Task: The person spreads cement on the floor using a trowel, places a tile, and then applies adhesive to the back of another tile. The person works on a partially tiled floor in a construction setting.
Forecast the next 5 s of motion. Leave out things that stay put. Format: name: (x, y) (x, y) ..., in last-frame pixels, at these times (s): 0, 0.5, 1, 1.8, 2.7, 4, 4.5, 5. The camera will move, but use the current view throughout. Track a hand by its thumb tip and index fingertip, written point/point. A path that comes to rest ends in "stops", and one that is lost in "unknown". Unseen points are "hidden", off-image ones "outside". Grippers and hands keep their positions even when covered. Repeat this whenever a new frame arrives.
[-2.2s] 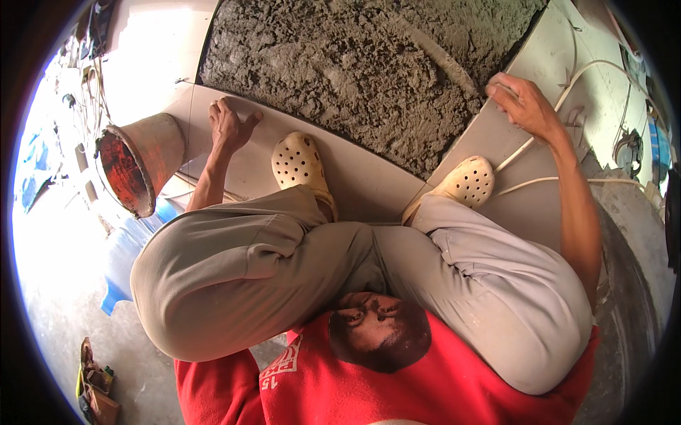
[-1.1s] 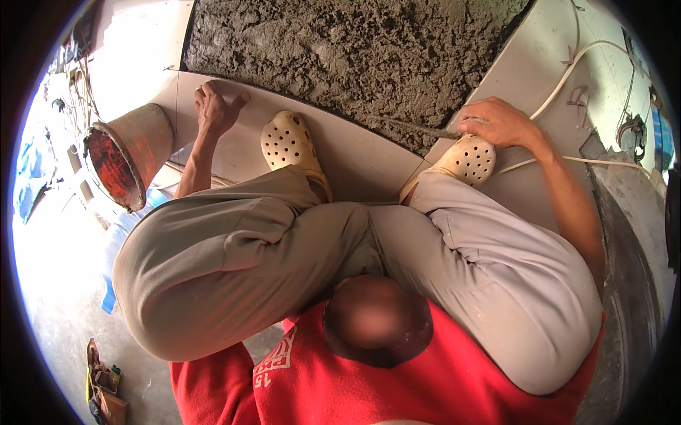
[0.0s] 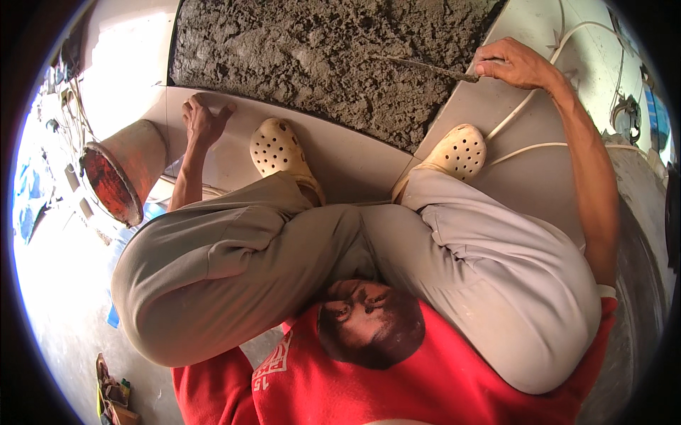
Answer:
metal trowel with wooden handle: (434, 69) (438, 59) outside (402, 7) (220, 70) (208, 77) (186, 74) (179, 50)
left hand: (232, 109)/(202, 98) (229, 109)/(201, 101) (234, 111)/(203, 100) (240, 109)/(206, 97) (203, 90)/(187, 83) (204, 86)/(191, 80) (205, 93)/(193, 88) (208, 94)/(194, 88)
right hand: (479, 75)/(484, 75) (486, 61)/(490, 61) outside/(486, 8) (432, 4)/(441, 13) (241, 75)/(256, 70) (226, 78)/(242, 81) (197, 60)/(219, 74) (187, 28)/(210, 40)

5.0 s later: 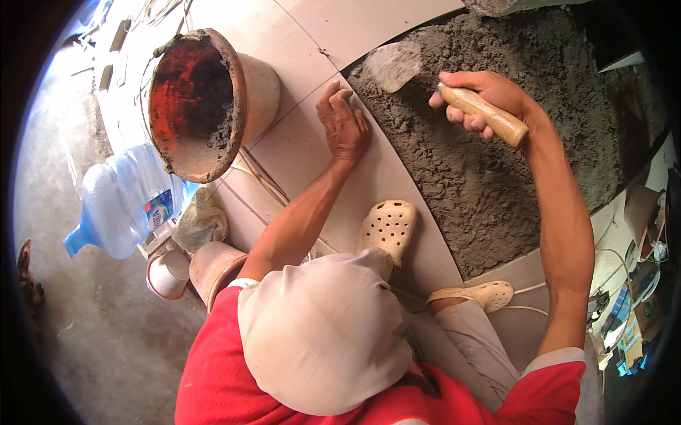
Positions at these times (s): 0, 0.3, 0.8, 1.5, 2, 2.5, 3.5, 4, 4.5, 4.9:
metal trowel with wooden handle: (409, 72) (461, 50) (447, 94) (416, 67) (409, 79) (415, 106) (425, 92) (438, 67) (447, 50) (452, 81)
right hand: (443, 73)/(440, 102) (498, 64)/(484, 86) (458, 121)/(448, 125) (418, 96)/(407, 108) (409, 108)/(403, 119) (415, 136)/(408, 147) (424, 127)/(414, 131) (438, 98)/(425, 107) (451, 78)/(435, 88) (456, 113)/(446, 118)

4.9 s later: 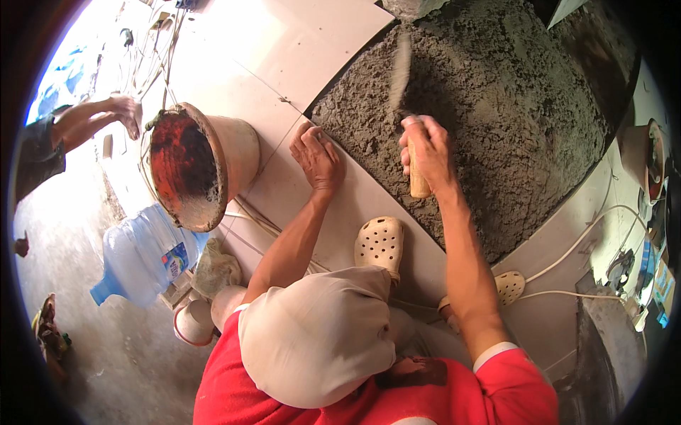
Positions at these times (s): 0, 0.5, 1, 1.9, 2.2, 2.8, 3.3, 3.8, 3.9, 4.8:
metal trowel with wooden handle: (398, 93) (388, 130) (385, 157) (432, 165) (448, 169) (464, 173) (469, 155) (455, 159) (444, 171) (452, 117)
right hand: (409, 122)/(404, 130) (413, 159)/(410, 162) (411, 179)/(411, 181) (458, 185)/(460, 186) (469, 188)/(469, 188) (488, 198)/(487, 200) (491, 178)/(490, 180) (479, 183)/(477, 182) (474, 191)/(474, 191) (460, 143)/(457, 150)

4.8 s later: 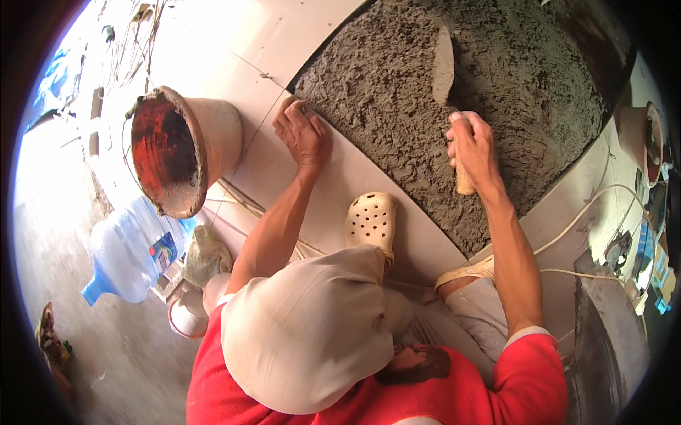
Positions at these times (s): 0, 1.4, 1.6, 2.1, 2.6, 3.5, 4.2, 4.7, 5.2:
metal trowel with wooden handle: (443, 87) (363, 124) (394, 111) (465, 126) (518, 86) (519, 99) (536, 62) (553, 87) (561, 107)
right hand: (452, 114)/(449, 121) (387, 146)/(389, 155) (420, 134)/(422, 134) (494, 147)/(494, 149) (533, 110)/(530, 111) (547, 116)/(545, 122) (559, 87)/(556, 88) (567, 111)/(566, 117) (551, 117)/(557, 125)

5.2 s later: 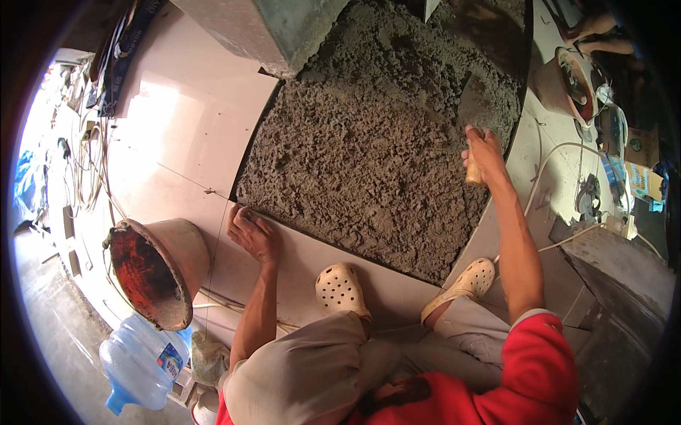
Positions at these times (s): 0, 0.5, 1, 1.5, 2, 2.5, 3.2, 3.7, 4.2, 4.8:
metal trowel with wooden handle: (473, 112) (419, 105) (386, 84) (380, 94) (371, 69) (386, 40) (352, 98) (370, 82) (415, 84) (431, 110)
right hand: (466, 128)/(477, 129) (414, 117)/(419, 121) (361, 113)/(370, 112) (390, 116)/(394, 115) (395, 64)/(414, 68) (407, 35)/(423, 38) (380, 109)/(374, 122) (391, 95)/(387, 107) (442, 94)/(439, 104) (468, 121)/(466, 122)

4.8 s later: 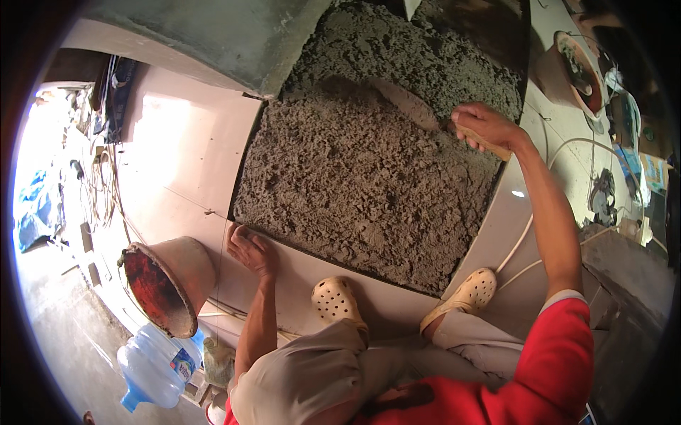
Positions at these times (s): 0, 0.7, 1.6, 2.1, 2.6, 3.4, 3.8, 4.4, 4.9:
metal trowel with wooden handle: (422, 115) (399, 79) (493, 89) (459, 84) (444, 140) (405, 239) (478, 175) (480, 136) (455, 114)
left hand: (254, 237)/(244, 229) (250, 237)/(242, 230) (252, 235)/(242, 227) (254, 236)/(244, 227) (253, 234)/(244, 224) (250, 231)/(242, 221) (245, 230)/(237, 221) (236, 245)/(233, 228) (294, 258)/(289, 245)
right hand: (463, 123)/(461, 124) (434, 85)/(434, 90) (504, 105)/(505, 103) (472, 95)/(476, 102) (463, 160)/(467, 163) (443, 235)/(446, 230) (507, 190)/(512, 184) (502, 147)/(505, 144) (477, 123)/(484, 129)

